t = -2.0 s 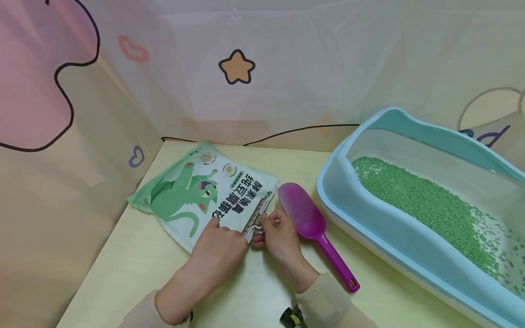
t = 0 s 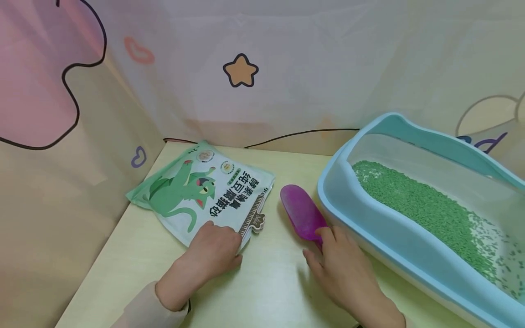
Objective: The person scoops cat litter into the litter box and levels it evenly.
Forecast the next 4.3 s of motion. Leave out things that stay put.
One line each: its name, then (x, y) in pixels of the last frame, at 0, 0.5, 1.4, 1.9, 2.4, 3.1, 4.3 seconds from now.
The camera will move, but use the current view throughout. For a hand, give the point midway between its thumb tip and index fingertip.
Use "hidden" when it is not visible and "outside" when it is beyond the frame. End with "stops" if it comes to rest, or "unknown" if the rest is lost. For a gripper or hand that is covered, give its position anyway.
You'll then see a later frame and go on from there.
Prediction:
purple plastic scoop: (312, 227) (312, 227) (307, 227) (339, 222) (417, 207) (467, 196) (422, 196)
left hand: (238, 249) (238, 249) (248, 251) (282, 233) (315, 212) (326, 204) (328, 205)
right hand: (310, 237) (325, 248) (326, 245) (356, 247) (428, 230) (484, 208) (424, 208)

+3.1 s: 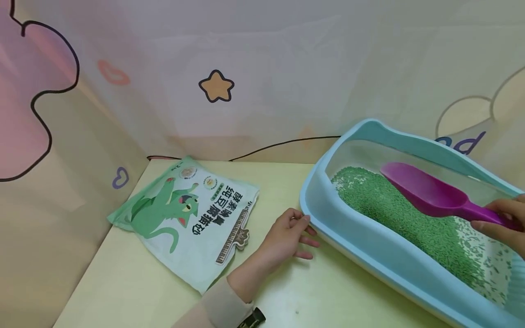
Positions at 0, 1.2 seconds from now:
purple plastic scoop: (448, 200) (405, 201)
right hand: (465, 212) (409, 214)

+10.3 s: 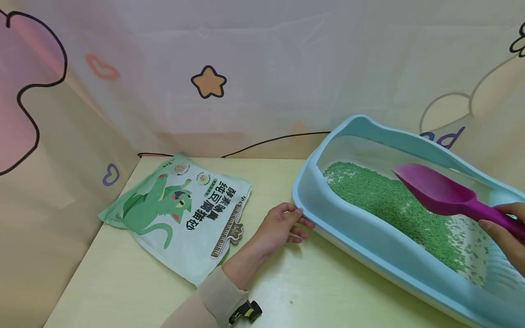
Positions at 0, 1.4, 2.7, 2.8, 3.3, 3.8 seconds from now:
purple plastic scoop: (455, 199) (330, 212) (290, 233) stops
left hand: (303, 210) (299, 212) (243, 211) stops
right hand: (479, 208) (346, 233) (306, 251) (306, 250) (305, 245) (306, 249)

